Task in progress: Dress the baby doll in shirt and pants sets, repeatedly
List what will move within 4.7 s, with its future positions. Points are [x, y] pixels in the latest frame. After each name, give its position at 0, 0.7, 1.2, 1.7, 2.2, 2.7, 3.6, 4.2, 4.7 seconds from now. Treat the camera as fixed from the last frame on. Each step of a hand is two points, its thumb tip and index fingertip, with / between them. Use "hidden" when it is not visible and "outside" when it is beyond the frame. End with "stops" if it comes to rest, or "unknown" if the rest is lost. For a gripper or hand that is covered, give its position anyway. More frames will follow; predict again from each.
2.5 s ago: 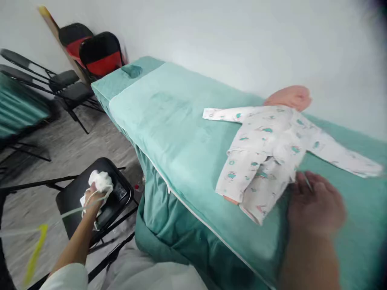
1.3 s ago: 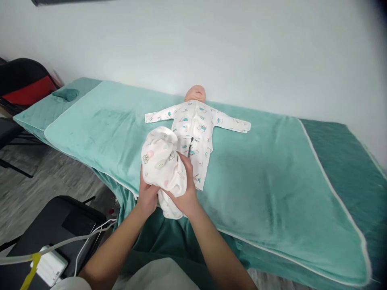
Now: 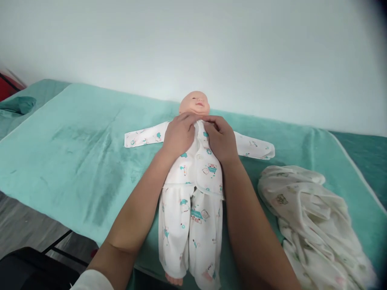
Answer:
left hand: [188, 125]/[202, 119] [190, 124]/[199, 121] [189, 126]/[203, 121] [189, 129]/[200, 130] [187, 136]/[201, 135] [190, 134]/[205, 123] [207, 114]/[189, 122] [191, 137]/[194, 137] [190, 142]/[197, 137]
right hand: [205, 124]/[201, 120] [206, 126]/[201, 124] [205, 127]/[201, 117] [206, 128]/[202, 120] [213, 147]/[201, 144] [208, 150]/[200, 140] stops

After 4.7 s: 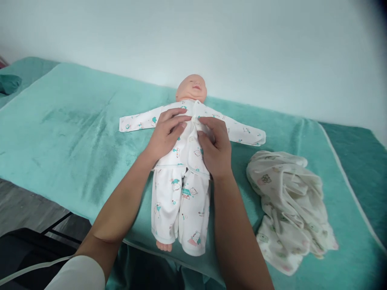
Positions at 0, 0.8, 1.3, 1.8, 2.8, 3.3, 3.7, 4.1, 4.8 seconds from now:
left hand: [185, 124]/[192, 120] [187, 126]/[197, 120] [187, 127]/[197, 120] [186, 127]/[196, 122] [194, 140]/[189, 141] [190, 141]/[186, 140] [190, 141]/[185, 140] [192, 141]/[185, 141] [190, 142]/[190, 141]
right hand: [201, 133]/[196, 123] [197, 135]/[190, 125] [194, 134]/[197, 126] [191, 129]/[196, 134] [204, 128]/[203, 131] [192, 139]/[193, 130] [190, 140]/[193, 137] [188, 142]/[193, 141] [197, 141]/[204, 109]

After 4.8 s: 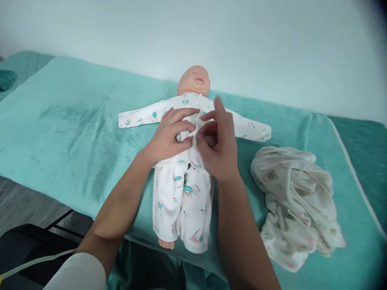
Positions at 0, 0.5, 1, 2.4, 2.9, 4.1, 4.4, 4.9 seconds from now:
white baby shirt with teal print: [191, 130] [190, 129] [191, 129] [191, 129] [191, 128] [189, 120] [162, 131] [157, 135]
left hand: [191, 138]/[191, 137] [185, 138]/[187, 135] [185, 140]/[186, 136] [196, 139]/[194, 134] [192, 133]/[176, 139] [166, 107]/[174, 101] [155, 109]/[163, 101] [157, 117]/[164, 103]
right hand: [198, 136]/[206, 102] [198, 134]/[187, 128] [197, 138]/[189, 127] [194, 140]/[192, 129] [201, 129]/[198, 126] [215, 124]/[209, 111] [222, 122]/[218, 108] [197, 113]/[191, 99]

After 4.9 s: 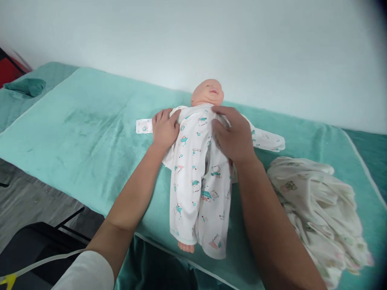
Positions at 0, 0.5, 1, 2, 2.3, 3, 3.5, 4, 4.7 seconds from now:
baby doll: [203, 139] [205, 142] [204, 144] [223, 143] [212, 146] [214, 142] [204, 138] [198, 139] [194, 135]
white baby shirt with teal print: [174, 141] [173, 142] [169, 147] [176, 147] [171, 148] [266, 147] [269, 149] [264, 151] [262, 151]
left hand: [174, 123]/[180, 111] [166, 126]/[168, 113] [169, 127]/[176, 116] [158, 130]/[151, 108] [161, 129]/[166, 116] [192, 121]/[197, 117] [244, 131]/[242, 128] [233, 128]/[234, 124] [232, 119]/[237, 117]
right hand: [216, 121]/[210, 109] [195, 123]/[189, 113] [176, 127]/[177, 120] [199, 117]/[195, 110] [185, 121]/[183, 109] [253, 136]/[252, 120] [249, 132]/[248, 123] [252, 135]/[251, 124] [261, 135]/[256, 129]

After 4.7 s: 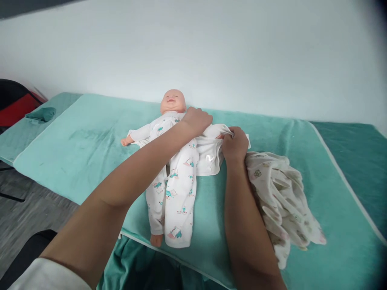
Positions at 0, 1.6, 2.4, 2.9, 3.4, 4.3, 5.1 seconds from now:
baby doll: [172, 141] [164, 144] stops
white baby shirt with teal print: [210, 149] [205, 157] stops
white baby pants with teal print: [173, 184] [173, 184] [167, 189] [168, 193] [169, 195] [168, 187] [167, 198]
left hand: [197, 126]/[204, 124] [165, 136]/[166, 128] [160, 140]/[158, 143] [151, 145]/[147, 157] [159, 173]/[150, 166] [158, 165]/[152, 165] [155, 214]/[151, 180]

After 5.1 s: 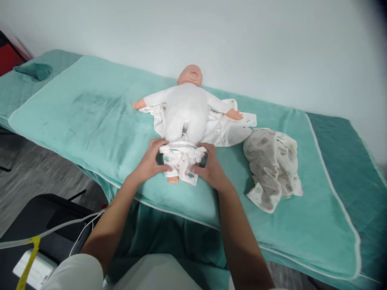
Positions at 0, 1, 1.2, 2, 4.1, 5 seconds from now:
baby doll: [187, 110] [187, 110] [187, 110] [187, 110] [169, 99] [118, 85]
white baby shirt with teal print: [220, 129] [220, 129] [220, 129] [220, 129] [220, 129] [193, 124]
white baby pants with teal print: [182, 160] [180, 167] [177, 181] [132, 167] [141, 138] [141, 141]
left hand: [174, 171]/[168, 144] [162, 172]/[172, 161] [162, 182]/[167, 173] [65, 218]/[99, 158] [175, 106]/[176, 106] [130, 144]/[131, 134]
right hand: [187, 168]/[197, 147] [190, 180]/[190, 159] [186, 193]/[179, 173] unknown

